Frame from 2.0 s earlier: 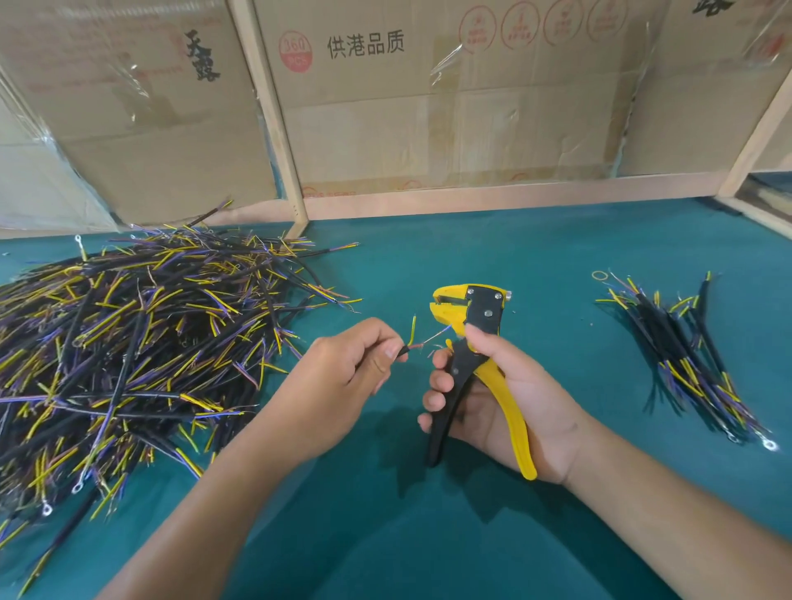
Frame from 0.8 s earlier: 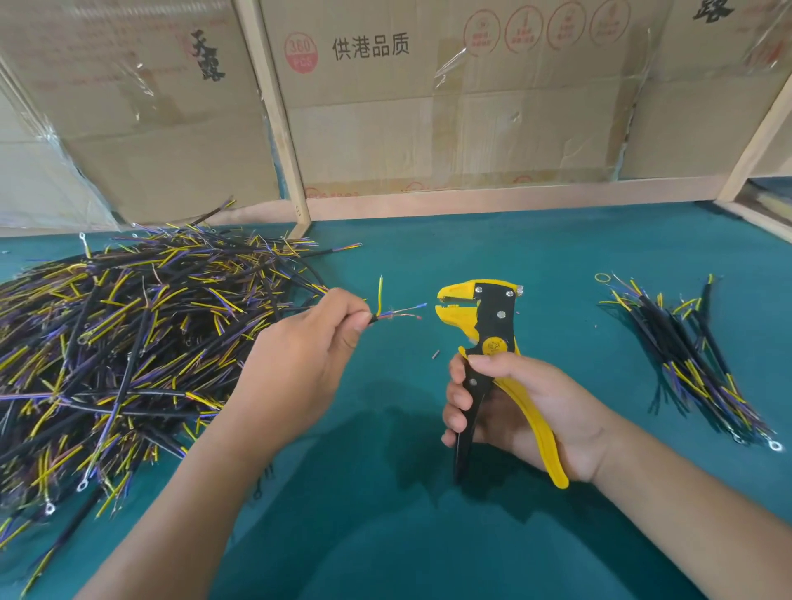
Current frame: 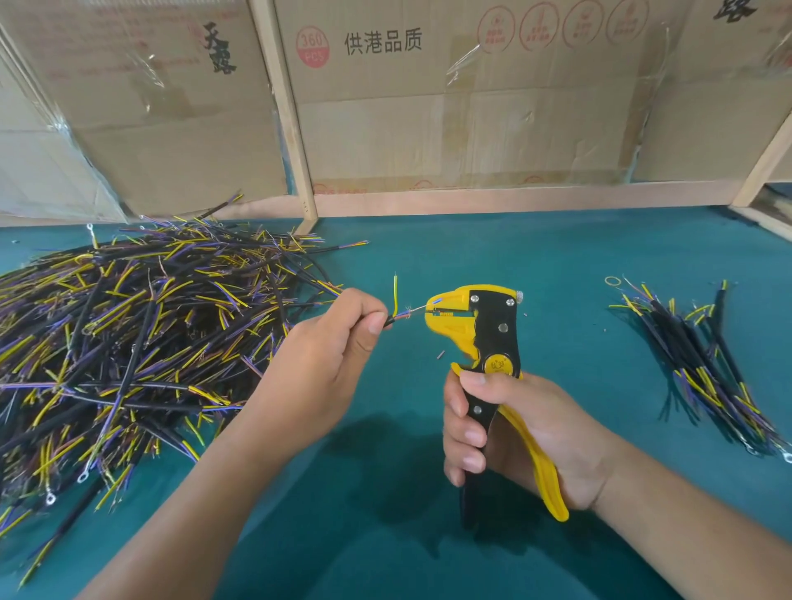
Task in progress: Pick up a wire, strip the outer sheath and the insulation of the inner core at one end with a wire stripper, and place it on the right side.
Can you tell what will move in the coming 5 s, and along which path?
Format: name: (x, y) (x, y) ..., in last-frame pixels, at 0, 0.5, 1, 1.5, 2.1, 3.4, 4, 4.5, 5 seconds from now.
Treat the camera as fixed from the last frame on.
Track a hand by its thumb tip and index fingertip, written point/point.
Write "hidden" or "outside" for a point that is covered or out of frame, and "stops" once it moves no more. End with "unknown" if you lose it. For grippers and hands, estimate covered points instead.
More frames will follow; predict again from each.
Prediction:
yellow and black wire stripper: (497, 366) (502, 358) (579, 312) (507, 352) (487, 375) (488, 376) (492, 383) (494, 385) (481, 380)
short black cable with colored cores: (389, 322) (394, 324) (323, 282) (369, 318) (388, 319) (383, 337) (377, 332) (372, 328) (356, 314)
left hand: (379, 315)/(378, 333) (384, 318)/(388, 333) (313, 282)/(322, 302) (357, 315)/(352, 323) (380, 323)/(373, 324) (374, 326)/(367, 343) (366, 321)/(359, 339) (361, 314)/(355, 334) (348, 306)/(343, 325)
right hand: (452, 383)/(456, 415) (458, 360)/(482, 409) (527, 299)/(547, 348) (473, 373)/(460, 395) (450, 397)/(436, 416) (442, 387)/(483, 428) (445, 399)/(482, 441) (450, 406)/(475, 445) (448, 411)/(407, 387)

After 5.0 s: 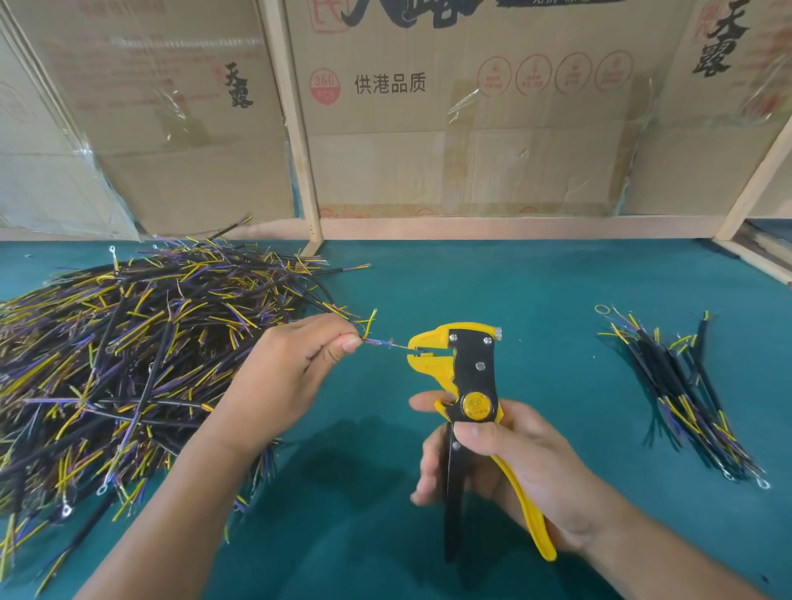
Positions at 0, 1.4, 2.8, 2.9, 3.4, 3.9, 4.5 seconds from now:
yellow and black wire stripper: (476, 406) (510, 387) (520, 385) (523, 385) (546, 369) (528, 379) (536, 376)
short black cable with colored cores: (361, 340) (423, 405) (431, 401) (432, 401) (422, 406) stops
left hand: (354, 333)/(349, 350) (448, 402)/(440, 410) (455, 403)/(453, 421) (454, 403)/(452, 420) (455, 400)/(442, 419) (450, 401)/(438, 418) (444, 398)/(430, 412)
right hand: (446, 434)/(408, 410) (461, 394)/(451, 396) (471, 390)/(466, 391) (471, 389)/(468, 393) (491, 368)/(493, 384) (472, 388)/(469, 389) (480, 379)/(478, 389)

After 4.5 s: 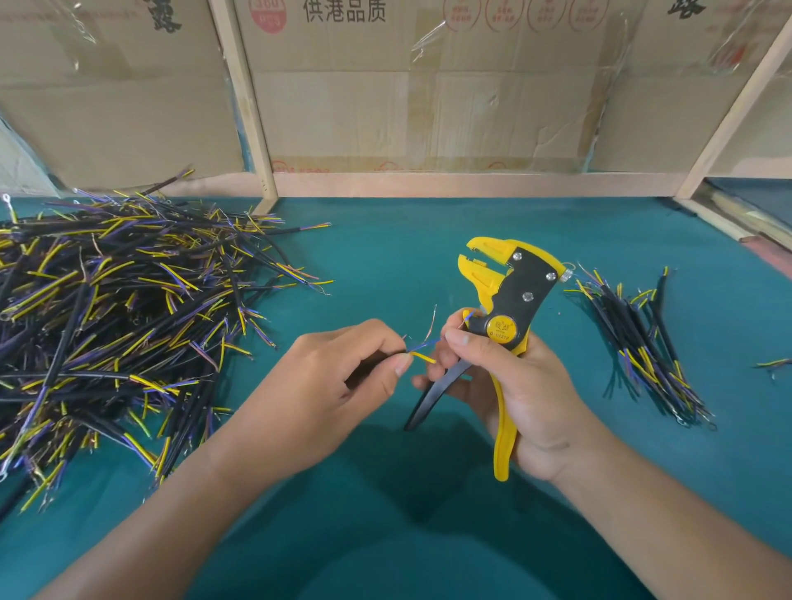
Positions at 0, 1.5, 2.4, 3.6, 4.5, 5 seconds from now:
yellow and black wire stripper: (501, 329) (471, 353) (480, 334) (484, 397) (500, 329) (479, 319)
short black cable with colored cores: (377, 360) (403, 370) (398, 366) (583, 294) hidden hidden
left hand: (404, 356)/(389, 372) (402, 367)/(393, 376) (395, 365)/(385, 377) (592, 254)/(606, 263) (498, 304)/(497, 294) (267, 311)/(249, 306)
right hand: (443, 335)/(440, 345) (448, 369)/(467, 370) (456, 350)/(473, 360) (437, 353)/(424, 355) (464, 307)/(450, 294) (451, 347)/(434, 342)

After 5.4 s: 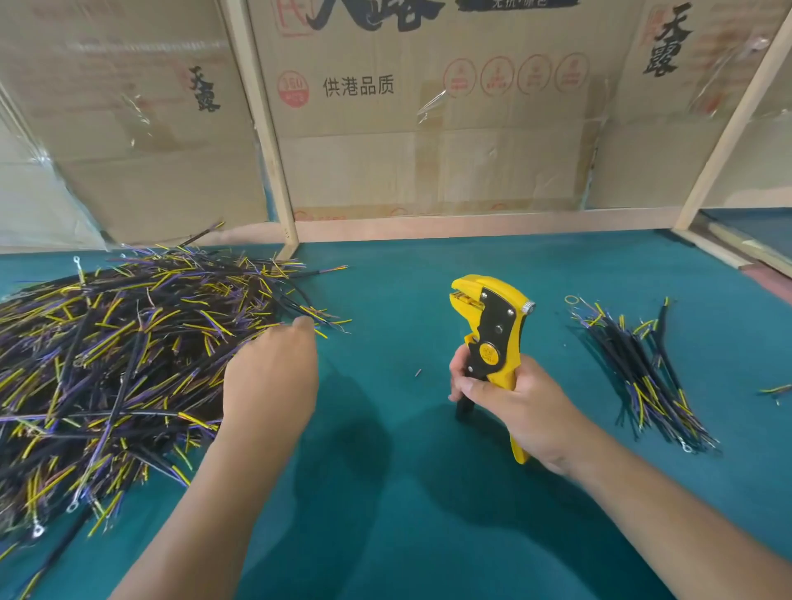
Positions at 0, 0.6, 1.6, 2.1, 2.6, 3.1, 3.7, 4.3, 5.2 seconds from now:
yellow and black wire stripper: (489, 354) (497, 344) (504, 339) (506, 338) (505, 337) (501, 342) (500, 352) (498, 356) (491, 362)
short black cable with ring terminal: hidden (400, 405) (398, 401) (391, 413) (390, 416) (399, 413) (430, 400) (416, 422) (411, 439)
left hand: (291, 347)/(301, 337) (374, 399)/(387, 398) (411, 352)/(410, 358) (412, 359)/(422, 356) (428, 359)/(437, 361) (432, 365)/(436, 368) (437, 378)/(449, 391) (434, 374)/(438, 378) (458, 390)/(441, 381)
right hand: (457, 377)/(451, 380) (462, 370)/(457, 369) (468, 362)/(465, 363) (473, 357)/(466, 358) (472, 356)/(463, 357) (470, 356)/(460, 359) (463, 368)/(456, 368) (459, 369)/(458, 382) (452, 376)/(450, 394)

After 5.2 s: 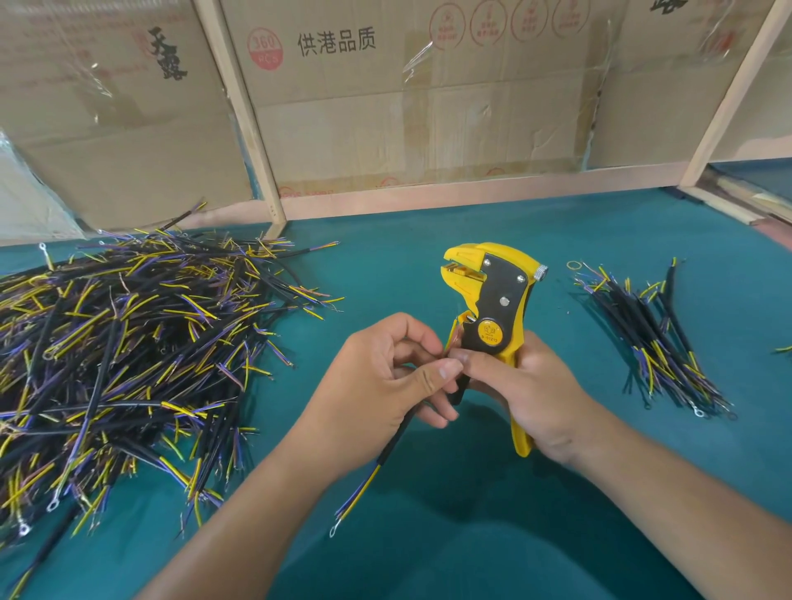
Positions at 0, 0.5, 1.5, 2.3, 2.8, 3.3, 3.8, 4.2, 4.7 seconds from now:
short black cable with ring terminal: (407, 418) (406, 415) (417, 401) (413, 385) (407, 383) (414, 374) (406, 366) (395, 361) (407, 365)
left hand: (455, 364)/(437, 355) (437, 348)/(438, 353) (445, 355)/(442, 353) (433, 326)/(435, 343) (408, 339)/(422, 318) (419, 327)/(446, 316) (423, 348)/(452, 341) (427, 363)/(442, 355) (431, 367)/(429, 359)
right hand: (448, 350)/(447, 369) (457, 349)/(456, 361) (458, 348)/(454, 355) (448, 359)/(450, 371) (445, 365)/(445, 379) (449, 365)/(450, 377) (449, 363)/(449, 379) (448, 363)/(443, 372) (443, 368)/(436, 372)

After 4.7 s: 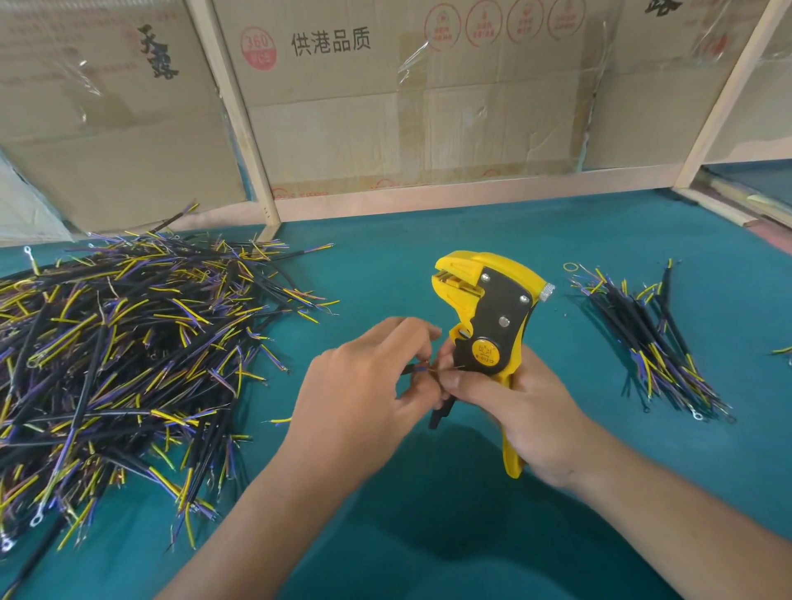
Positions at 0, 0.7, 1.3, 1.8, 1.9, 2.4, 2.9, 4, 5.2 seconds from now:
yellow and black wire stripper: (486, 353) (501, 336) (487, 331) (511, 333) (510, 334) (513, 329) (495, 362) (502, 361) (497, 356)
short black cable with ring terminal: (403, 371) (395, 378) (388, 357) (409, 346) (410, 346) (387, 321) (381, 315) (384, 320) (350, 336)
left hand: (428, 373)/(426, 365) (449, 376)/(443, 359) (425, 356)/(414, 365) (420, 345)/(418, 352) (421, 343)/(417, 351) (390, 319)/(389, 326) (386, 317)/(385, 319) (394, 317)/(391, 321) (392, 324)/(387, 329)
right hand: (441, 374)/(434, 378) (452, 358)/(453, 357) (447, 354)/(441, 361) (464, 360)/(460, 359) (463, 362)/(461, 360) (473, 357)/(468, 365) (468, 400)/(464, 417) (461, 381)/(483, 420) (474, 394)/(465, 407)

